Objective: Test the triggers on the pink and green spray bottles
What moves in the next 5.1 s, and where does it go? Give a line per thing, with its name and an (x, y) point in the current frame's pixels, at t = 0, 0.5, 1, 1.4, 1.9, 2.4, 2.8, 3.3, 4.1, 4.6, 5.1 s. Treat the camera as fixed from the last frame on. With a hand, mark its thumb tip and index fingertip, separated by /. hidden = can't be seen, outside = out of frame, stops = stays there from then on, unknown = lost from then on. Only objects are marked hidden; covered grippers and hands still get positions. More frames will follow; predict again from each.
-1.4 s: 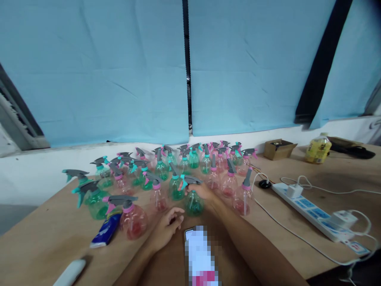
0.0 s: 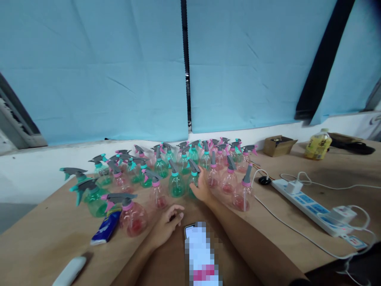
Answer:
pink spray bottle: (214, 174) (214, 174) (214, 174) (215, 171) (210, 174) (207, 184) (205, 193) (204, 198) stops
right hand: (193, 182)/(196, 166) (190, 179)/(197, 168) (204, 179)/(206, 170) (211, 175)/(220, 163) (205, 177)/(215, 163) (203, 180)/(213, 167) (200, 185)/(195, 175) (198, 189)/(195, 190) (196, 190)/(192, 191) stops

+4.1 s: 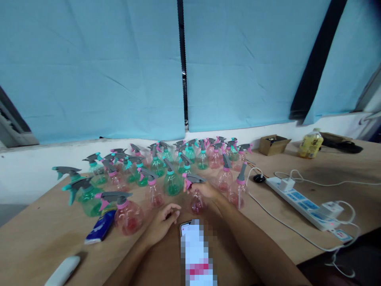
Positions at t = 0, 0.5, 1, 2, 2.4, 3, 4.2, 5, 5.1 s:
pink spray bottle: (197, 197) (197, 197) (197, 197) (208, 179) (206, 177) (206, 171) stops
pink spray bottle: (225, 177) (225, 177) (225, 177) (225, 177) (225, 177) (225, 177) (224, 174) (198, 193) (198, 195)
right hand: (191, 188)/(188, 190) (191, 188)/(188, 189) (191, 189)/(187, 189) (205, 173)/(207, 163) (202, 181)/(208, 165) (204, 180)/(206, 166) (221, 167)/(228, 155) (192, 181)/(191, 178) (191, 182)/(189, 181)

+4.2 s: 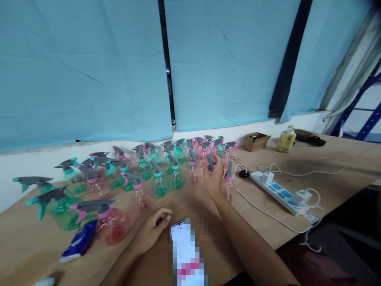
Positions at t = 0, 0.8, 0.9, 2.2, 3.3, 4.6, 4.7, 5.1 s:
pink spray bottle: (211, 172) (187, 194) (186, 195) (185, 199) (183, 198) (204, 176) (206, 173) (208, 170)
right hand: (208, 166)/(214, 154) (180, 182)/(179, 179) (179, 184)/(177, 182) (179, 191)/(174, 192) (179, 191)/(173, 192) (199, 175)/(208, 163) (201, 175)/(210, 162) (204, 174)/(213, 162)

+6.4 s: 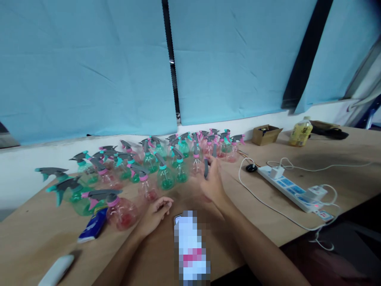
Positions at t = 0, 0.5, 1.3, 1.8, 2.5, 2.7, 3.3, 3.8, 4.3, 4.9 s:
pink spray bottle: (208, 180) (201, 182) (197, 190) (189, 192) (187, 192) (187, 193) (187, 193) (187, 194) (189, 192) (229, 187)
left hand: (171, 203)/(173, 204) (169, 203)/(172, 204) (172, 205)/(174, 205) (172, 206)/(174, 207) (169, 204)/(172, 208) (166, 201)/(168, 208) (167, 202)/(161, 218) (170, 204)/(161, 220) (166, 201)/(171, 211) (172, 208)/(171, 216)
right hand: (200, 173)/(205, 157) (196, 173)/(195, 162) (188, 180)/(183, 177) (180, 184)/(175, 183) (180, 185)/(177, 185) (180, 185)/(175, 185) (180, 185)/(175, 184) (179, 186)/(173, 184) (181, 182)/(178, 185) (225, 179)/(228, 169)

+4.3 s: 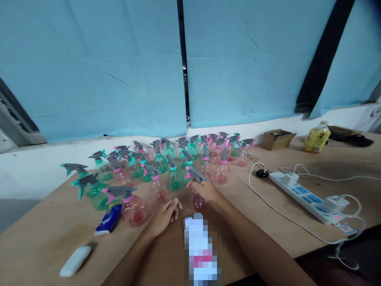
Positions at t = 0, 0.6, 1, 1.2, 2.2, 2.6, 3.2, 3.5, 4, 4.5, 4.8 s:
pink spray bottle: (199, 193) (240, 190) stops
pink spray bottle: (134, 208) (134, 208) (134, 208) (134, 208) (134, 208) (133, 209) (154, 208) (181, 194) (185, 188) (188, 189) (191, 189)
left hand: (177, 200)/(181, 210) (183, 208)/(182, 216) (183, 208)/(183, 215) (184, 209)/(183, 215) (182, 211)/(183, 216) (129, 209)/(107, 209) (161, 215)/(148, 203) (188, 202)/(177, 189) (193, 195)/(183, 185) (188, 193)/(184, 184) (190, 194)/(187, 184)
right hand: (192, 183)/(189, 185) (236, 183)/(239, 172) (237, 182)/(252, 171) (238, 191)/(253, 182) (198, 187)/(195, 188) (198, 188)/(196, 188) (196, 189)/(194, 192) (198, 186)/(195, 191) (195, 190)/(193, 179) (194, 190)/(192, 180) (190, 187)/(187, 179)

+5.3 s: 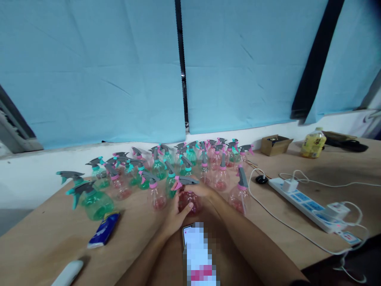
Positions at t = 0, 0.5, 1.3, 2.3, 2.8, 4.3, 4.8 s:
pink spray bottle: (189, 198) (193, 199) (192, 200) (193, 200) (193, 199) (142, 204) (137, 224)
left hand: (190, 203)/(185, 192) (179, 198)/(179, 201) (178, 197)/(178, 201) (174, 204)/(169, 209) (175, 198)/(177, 201) unknown
right hand: (184, 190)/(176, 190) (188, 191)/(184, 194) (188, 191)/(181, 191) (187, 190)/(183, 192) (183, 188)/(182, 191) (145, 183)/(149, 172) (129, 211)/(131, 202)

